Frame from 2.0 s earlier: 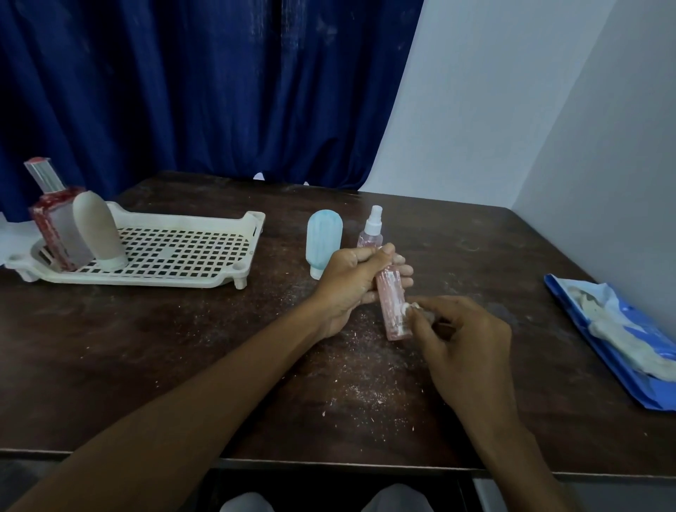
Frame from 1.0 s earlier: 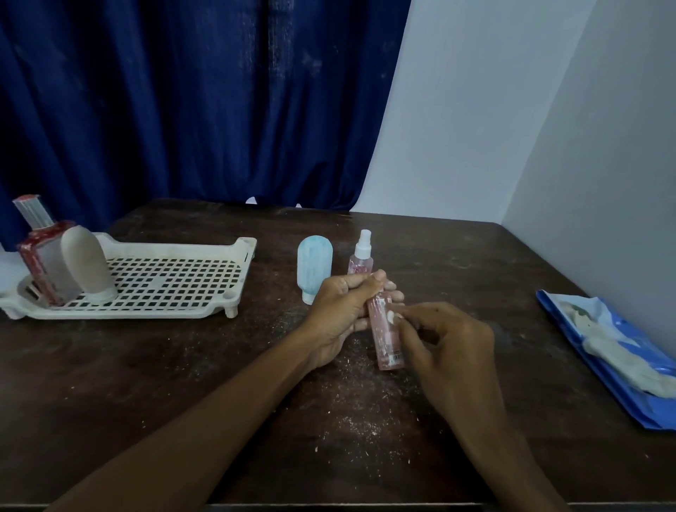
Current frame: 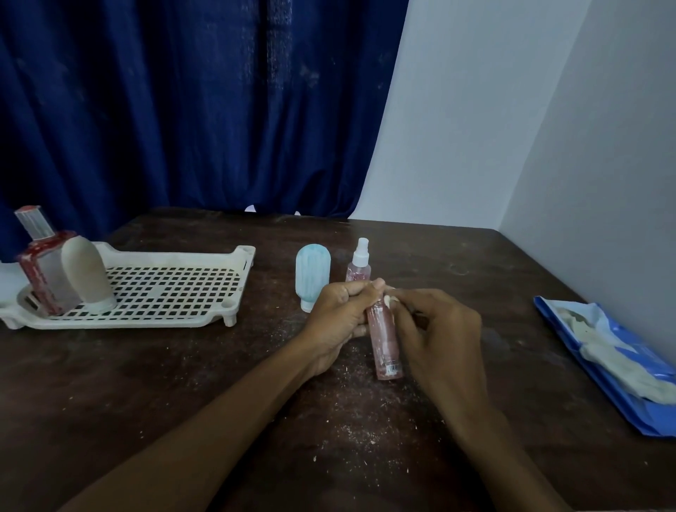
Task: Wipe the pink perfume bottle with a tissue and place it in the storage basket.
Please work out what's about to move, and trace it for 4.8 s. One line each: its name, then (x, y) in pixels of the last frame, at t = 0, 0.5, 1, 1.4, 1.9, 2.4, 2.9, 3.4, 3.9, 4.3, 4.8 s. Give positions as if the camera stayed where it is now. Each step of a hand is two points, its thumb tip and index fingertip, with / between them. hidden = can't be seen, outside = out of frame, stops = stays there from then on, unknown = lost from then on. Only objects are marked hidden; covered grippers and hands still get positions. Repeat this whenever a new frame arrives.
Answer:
crumpled white tissue: (389, 301) (394, 317) (391, 306) (393, 302) (384, 311) (387, 335) (395, 351) (402, 355) (397, 364) (399, 360) (394, 359)
left hand: (382, 282)/(397, 292) (380, 284)/(398, 292) (383, 285)/(397, 292) (384, 283)/(396, 290) (380, 283)/(393, 290) (379, 284)/(388, 293) (377, 283)/(386, 293) (375, 284)/(383, 294) (377, 286)/(386, 295) (376, 283)/(382, 291) (372, 282)/(381, 292)
right hand: (395, 304)/(387, 291) (400, 322)/(390, 308) (398, 314)/(392, 297) (400, 314)/(394, 296) (394, 321)/(387, 304) (396, 342)/(388, 326) (401, 355)/(391, 345) (405, 357)/(398, 355) (398, 371)/(386, 355) (401, 363)/(392, 352) (395, 367)/(385, 353)

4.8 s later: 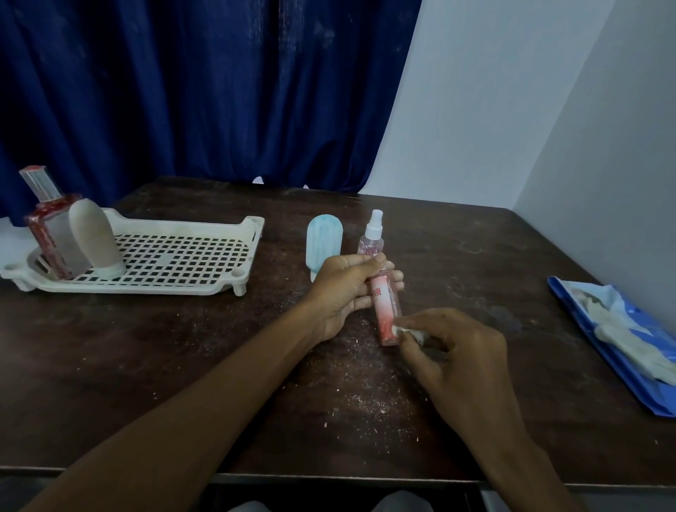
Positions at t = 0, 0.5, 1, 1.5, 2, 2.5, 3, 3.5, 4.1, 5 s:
crumpled white tissue: (406, 333) (400, 316) (394, 300) (397, 339) (388, 279) (394, 321) (399, 284) (400, 344) (398, 283) (396, 286)
left hand: (385, 255)/(393, 266) (385, 257)/(394, 264) (389, 257)/(402, 266) (381, 259)/(402, 263) (387, 255)/(403, 260) (386, 250)/(405, 261) (402, 255)/(418, 265) (397, 255)/(410, 270) (400, 259)/(414, 268) (395, 259)/(412, 265)
right hand: (406, 340)/(397, 326) (394, 285)/(386, 276) (403, 305)/(392, 298) (402, 346)/(390, 330) (396, 284)/(388, 269) (399, 324)/(389, 316) (408, 287)/(403, 269) (403, 353)/(393, 335) (406, 291)/(402, 273) (405, 291)/(399, 274)

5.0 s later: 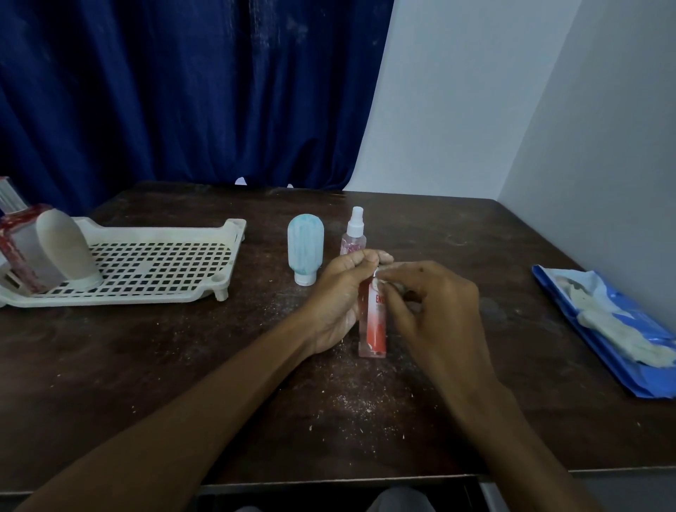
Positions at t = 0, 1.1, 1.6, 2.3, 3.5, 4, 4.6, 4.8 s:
slim pink perfume bottle with silver top: (373, 314) (376, 313) (380, 310) (378, 315) (377, 311) (381, 305) (388, 306) (381, 305)
crumpled white tissue: (378, 283) (391, 280) (398, 292) (390, 277) (404, 313) (398, 315) (395, 275) (394, 291)
left hand: (377, 255)/(394, 261) (379, 252)/(392, 262) (375, 246)/(393, 250) (384, 248)/(405, 261) (376, 250)/(398, 264) (387, 250)/(411, 262) (386, 260)/(406, 264) (379, 259)/(398, 265)
right hand: (387, 288)/(380, 271) (398, 284)/(389, 287) (396, 300)/(400, 275) (395, 282)/(388, 263) (400, 315)/(390, 301) (393, 321)/(391, 300) (401, 284)/(396, 262) (399, 326)/(387, 304)

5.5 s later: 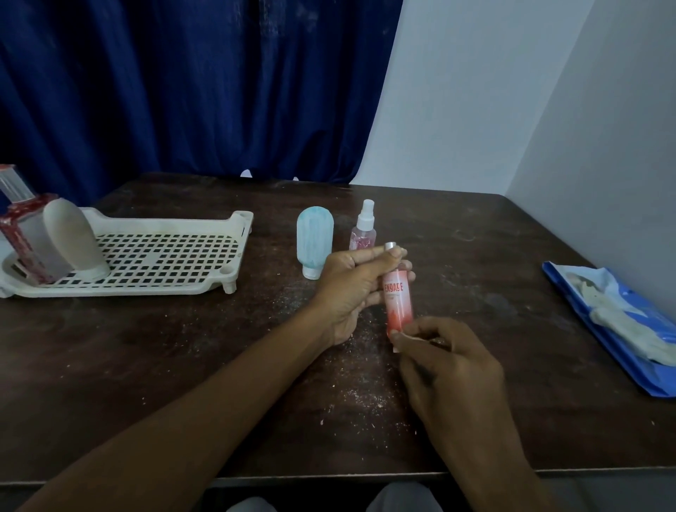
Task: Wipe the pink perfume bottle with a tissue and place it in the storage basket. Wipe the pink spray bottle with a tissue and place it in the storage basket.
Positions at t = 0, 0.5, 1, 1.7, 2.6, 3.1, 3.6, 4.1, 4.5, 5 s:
slim pink perfume bottle with silver top: (397, 293) (396, 297) (398, 296) (196, 211) (111, 239) (113, 239) (116, 244) stops
crumpled white tissue: (399, 343) (397, 353) (453, 327) (443, 334) (440, 335) (441, 336) (443, 333) (446, 332) (451, 327) (447, 316)
pink spray bottle with white nozzle: (362, 236) (362, 236) (362, 236) (362, 236) (362, 236) (362, 236) (362, 236) (362, 236) (400, 263) (408, 307)
left hand: (398, 253)/(404, 255) (397, 252)/(397, 252) (411, 285)/(405, 255) (210, 224)/(181, 190) (106, 232)/(95, 242) (125, 247)/(96, 247) (263, 221)/(260, 206) (381, 209)/(374, 189) (406, 218)/(405, 208) (415, 254)/(423, 246)
right hand: (403, 356)/(396, 336) (404, 362)/(399, 352) (449, 317)/(450, 306) (433, 328)/(437, 316) (427, 327)/(436, 308) (436, 324)/(438, 305) (435, 326)/(439, 315) (438, 323)/(438, 314) (449, 317)/(447, 308) (448, 309)/(444, 298)

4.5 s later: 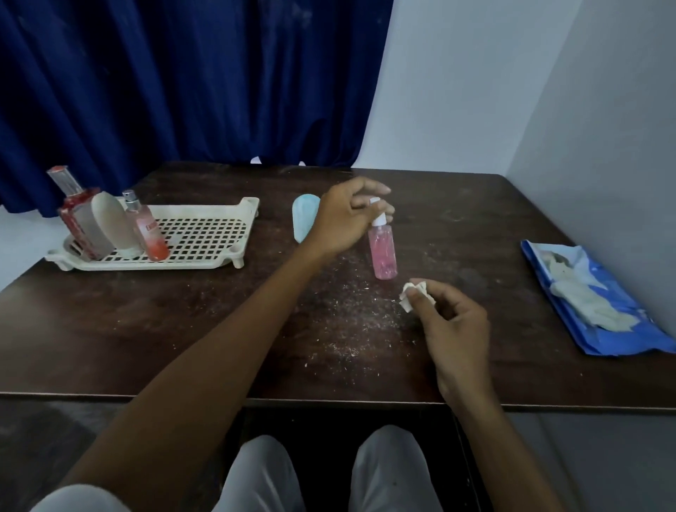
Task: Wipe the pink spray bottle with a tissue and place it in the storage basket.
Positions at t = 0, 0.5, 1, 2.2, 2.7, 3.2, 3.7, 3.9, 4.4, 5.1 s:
crumpled white tissue: (414, 296) (408, 286) (403, 282) (378, 273) (393, 255) (378, 261) (384, 262) (386, 262) (374, 274) (385, 297)
pink spray bottle with white nozzle: (381, 243) (387, 281) (389, 281) (386, 275) (392, 279) (385, 277) stops
left hand: (384, 203)/(384, 194) (390, 235)/(399, 228) (391, 239)/(406, 243) (393, 236)/(396, 235) (394, 238)/(398, 236) (392, 237)/(394, 233) (391, 238)/(393, 234) (391, 239)/(395, 236) (384, 236)/(390, 237) (385, 238)/(387, 237)
right hand: (412, 287)/(412, 280) (409, 280)/(407, 272) (401, 274)/(399, 268) (384, 279)/(382, 267) (397, 263)/(393, 254) (386, 269)/(383, 262) (383, 287)/(378, 274) (395, 271)/(392, 255) (380, 279)/(374, 265) (399, 307)/(387, 289)

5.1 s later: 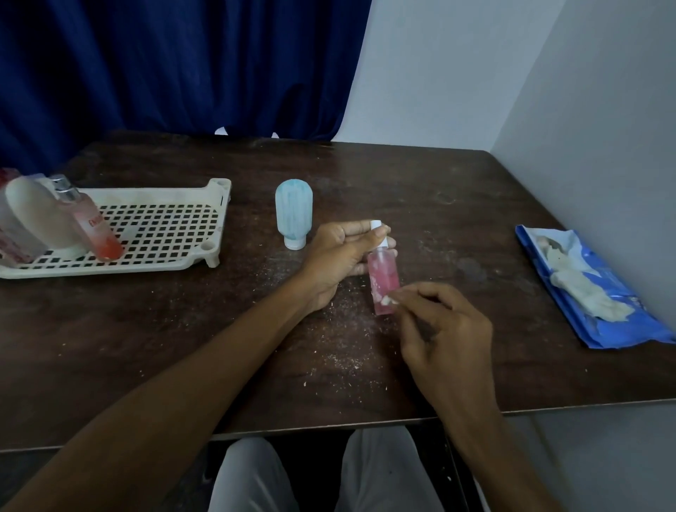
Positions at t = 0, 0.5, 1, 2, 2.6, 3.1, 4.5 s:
crumpled white tissue: (389, 300) (392, 286) (377, 303) (381, 277) (407, 249) (387, 267) (363, 255)
pink spray bottle with white nozzle: (382, 272) (381, 272) (371, 264) (378, 256) (382, 268) (376, 267) (368, 265)
left hand: (385, 230)/(385, 228) (385, 231)/(393, 230) (379, 225)/(385, 223) (376, 224)/(387, 220) (378, 222)/(390, 214) stops
right hand: (405, 309)/(392, 291) (403, 291)/(395, 277) (387, 318)/(379, 295) (392, 281)/(384, 262) (418, 256)/(414, 243) (388, 279)/(389, 259) (376, 262)/(370, 249)

